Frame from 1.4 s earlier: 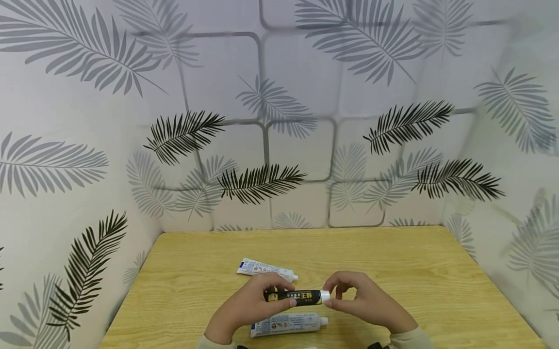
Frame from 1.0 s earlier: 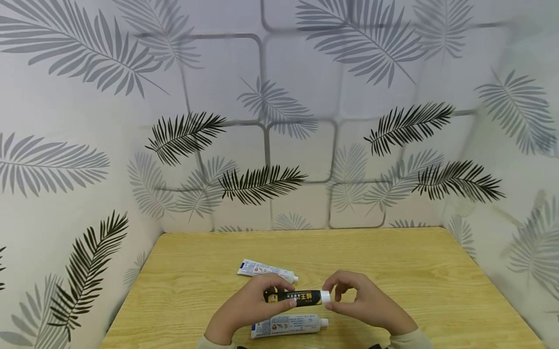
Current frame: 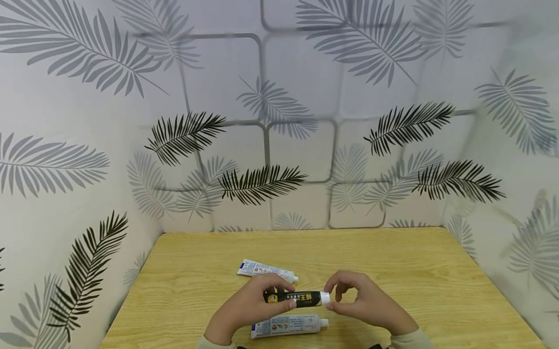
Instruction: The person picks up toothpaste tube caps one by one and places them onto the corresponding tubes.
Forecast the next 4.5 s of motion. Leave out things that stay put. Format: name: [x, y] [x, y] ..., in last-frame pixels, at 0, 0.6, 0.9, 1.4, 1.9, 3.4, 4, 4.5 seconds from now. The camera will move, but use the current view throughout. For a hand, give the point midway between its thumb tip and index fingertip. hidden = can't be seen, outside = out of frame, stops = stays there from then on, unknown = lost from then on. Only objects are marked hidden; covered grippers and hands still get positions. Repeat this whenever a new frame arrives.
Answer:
wide white cap: [325, 298] [324, 299] [324, 298] [324, 296] [321, 295] [316, 306] [315, 306] [313, 300]
right hand: [323, 288] [323, 290] [323, 290] [323, 286] [327, 281] [339, 274] [341, 273] [345, 267]

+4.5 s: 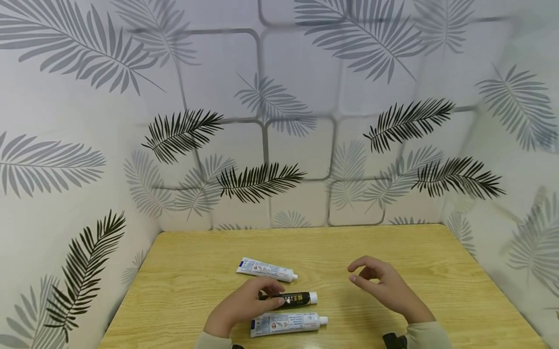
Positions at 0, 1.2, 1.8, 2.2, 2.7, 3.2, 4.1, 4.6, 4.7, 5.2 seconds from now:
small white cap: [366, 285] [366, 285] [366, 285] [366, 285] [364, 285] [363, 285] [358, 279] stops
left hand: [286, 287] [267, 264] [259, 260] [260, 255] [267, 256] [273, 258] [273, 267] stops
right hand: [344, 265] [365, 265] [365, 275] [363, 278] [359, 280] [355, 278] [350, 272] stops

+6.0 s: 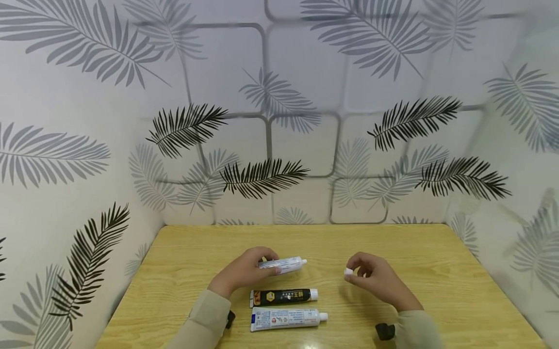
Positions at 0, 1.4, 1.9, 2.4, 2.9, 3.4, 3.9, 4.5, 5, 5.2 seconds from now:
white toothpaste tube: [276, 266] [288, 278] [288, 278] [288, 280] stops
small white cap: [348, 272] [327, 271] [324, 274] [323, 275] stops
left hand: [282, 260] [294, 268] [294, 268] [294, 270] stops
right hand: [342, 265] [322, 264] [320, 267] [318, 267] [317, 268] [320, 268] stops

